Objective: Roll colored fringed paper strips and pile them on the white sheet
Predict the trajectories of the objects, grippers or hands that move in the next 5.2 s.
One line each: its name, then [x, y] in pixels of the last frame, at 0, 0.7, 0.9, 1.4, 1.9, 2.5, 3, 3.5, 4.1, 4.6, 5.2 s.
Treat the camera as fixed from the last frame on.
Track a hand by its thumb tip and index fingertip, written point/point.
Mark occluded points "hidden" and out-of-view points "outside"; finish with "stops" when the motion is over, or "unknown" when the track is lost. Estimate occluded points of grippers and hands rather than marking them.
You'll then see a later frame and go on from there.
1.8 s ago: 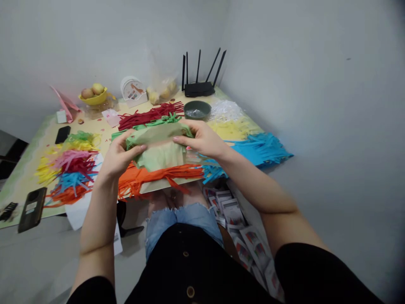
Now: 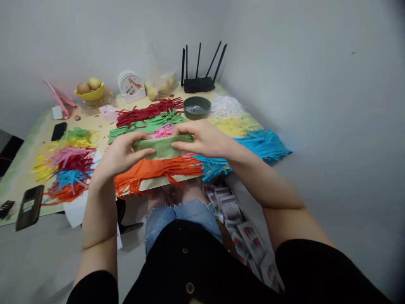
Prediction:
green fringed paper: [161, 147] [154, 141] [156, 141] [160, 141] [158, 141] [162, 143] [160, 146] [165, 156] [158, 155] [159, 148] [147, 143]
left hand: [155, 152]/[147, 151] [136, 146]/[137, 150] [144, 145]/[138, 151] [151, 147]/[144, 151] [142, 146]/[143, 150] [152, 150]/[152, 148] [145, 152]/[145, 152] [163, 159]/[164, 160] [153, 157]/[154, 155] [148, 144]/[149, 140] [131, 124]/[130, 127]
right hand: [173, 145]/[177, 146] [180, 138]/[170, 144] [175, 141]/[171, 146] [175, 140]/[177, 141] [177, 137]/[170, 141] [177, 142]/[176, 140] [177, 146]/[172, 149] [177, 159]/[171, 161] [159, 158]/[158, 160] [153, 141]/[151, 143] [192, 98]/[190, 100]

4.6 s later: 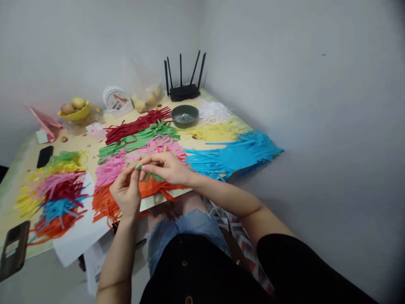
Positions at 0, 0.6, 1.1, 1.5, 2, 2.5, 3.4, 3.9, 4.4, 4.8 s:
green fringed paper: [149, 173] [137, 172] [143, 170] [147, 160] [144, 175] [140, 182] [144, 191] [115, 182] [90, 167] [71, 157]
left hand: [137, 169]/[139, 164] [118, 148]/[118, 151] [132, 151]/[128, 153] [141, 142]/[139, 142] [135, 156]/[132, 155] [131, 169]/[132, 168] [127, 182]/[122, 181] [96, 169]/[93, 165] unknown
right hand: [141, 169]/[139, 170] [180, 109]/[178, 111] [179, 114]/[179, 114] [147, 143]/[146, 142] [134, 155]/[137, 154] [127, 169]/[133, 165] [116, 181]/[126, 181] [142, 165]/[141, 163] [174, 171]/[173, 172] [159, 197]/[151, 187]

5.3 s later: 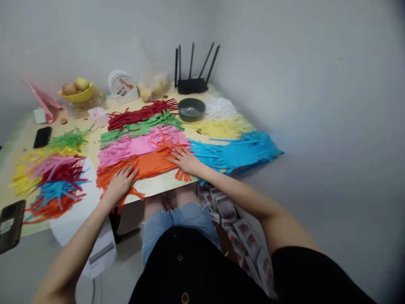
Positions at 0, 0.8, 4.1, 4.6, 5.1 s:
white ribbon: hidden hidden outside [200, 71] [135, 208]
left hand: [135, 180]/[137, 170] [133, 172]/[134, 167] unknown
right hand: [177, 166]/[168, 161] [222, 89]/[221, 90] outside [246, 16]/[232, 27] [127, 182]/[130, 185]

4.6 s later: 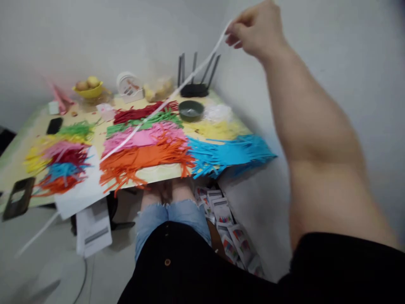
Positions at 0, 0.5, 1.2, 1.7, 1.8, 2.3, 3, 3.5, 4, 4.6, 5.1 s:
white ribbon: [196, 72] [130, 180] [161, 120] [166, 115] [165, 115] [165, 117] [160, 113] [143, 132] [135, 140] [130, 155] [126, 169]
right hand: [233, 29]/[223, 37] [126, 157]/[128, 161] [183, 107]/[185, 107] [192, 106]/[191, 106] [192, 107]/[191, 107] [192, 114]/[192, 112] [175, 106]/[175, 108] [144, 129]/[145, 129] [137, 132]/[139, 135] [133, 154]/[133, 157] [122, 161]/[128, 163]

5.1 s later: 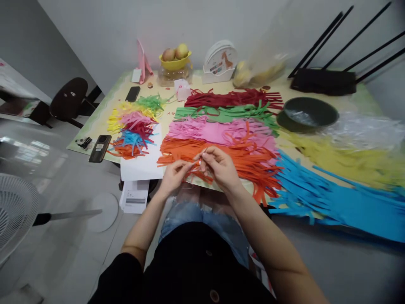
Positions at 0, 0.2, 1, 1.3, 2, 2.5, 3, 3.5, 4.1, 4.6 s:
white ribbon: [197, 162] [201, 164] [198, 166] [199, 165] [201, 164] [201, 163] [210, 162] stops
orange paper tassel: [125, 152] [122, 151] [175, 151] [196, 159] [201, 160] [198, 161] [197, 155] [202, 153] [211, 158] [210, 158]
blue paper tassel: hidden hidden [142, 136] [142, 136] [142, 136] [142, 136] [135, 136] [172, 139] [196, 143] [197, 143]
left hand: [187, 161]/[187, 166] [144, 153]/[147, 153] [164, 136]/[160, 141] [188, 147]/[184, 142] [192, 149]/[191, 148] [197, 154]/[193, 157] [144, 144]/[145, 148] [175, 131]/[169, 133] [197, 139]/[195, 135] [199, 138]/[196, 135]
right hand: [201, 155]/[202, 157] [204, 153]/[205, 155] [196, 153]/[194, 154] [192, 150]/[189, 152] [195, 150]/[193, 149] [197, 146]/[198, 149] [231, 135]/[233, 138] [207, 139]/[205, 142] [202, 141]/[200, 144] [202, 141]/[200, 145]

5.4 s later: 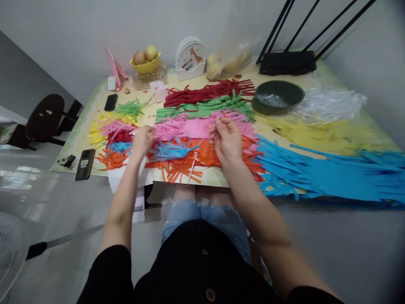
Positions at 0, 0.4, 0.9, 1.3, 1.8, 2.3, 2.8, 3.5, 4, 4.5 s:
white ribbon: [195, 159] [198, 159] [197, 159] [199, 161] [200, 159] [198, 152] [199, 154] [200, 156] [199, 153] [202, 148]
blue paper tassel: [170, 151] [175, 151] [176, 151] [194, 154] [196, 152] [178, 147] [189, 146] [194, 148] [191, 150] [183, 146]
dark red paper tassel: [122, 137] [123, 132] [159, 134] [189, 143] [192, 147] [184, 128] [195, 131] [200, 134] [196, 132] [192, 121]
pink paper tassel: [116, 128] [116, 128] [116, 128] [116, 128] [116, 128] [114, 123] [184, 120] [187, 124] [176, 132] [178, 135]
left hand: [155, 133]/[157, 134] [118, 121]/[117, 124] [162, 123]/[155, 119] [185, 133]/[184, 129] [187, 145]/[188, 145] [136, 117]/[129, 123] [182, 126]/[180, 123] [185, 128]/[183, 126] [188, 141]/[188, 141] [138, 122]/[140, 124]
right hand: [215, 121]/[218, 123] [203, 129]/[204, 130] [191, 132]/[189, 133] [189, 133]/[188, 136] [200, 126]/[201, 130] [205, 128]/[203, 130] [191, 128]/[189, 131] [191, 128]/[191, 133] [211, 116]/[210, 119] [209, 121]/[208, 122]

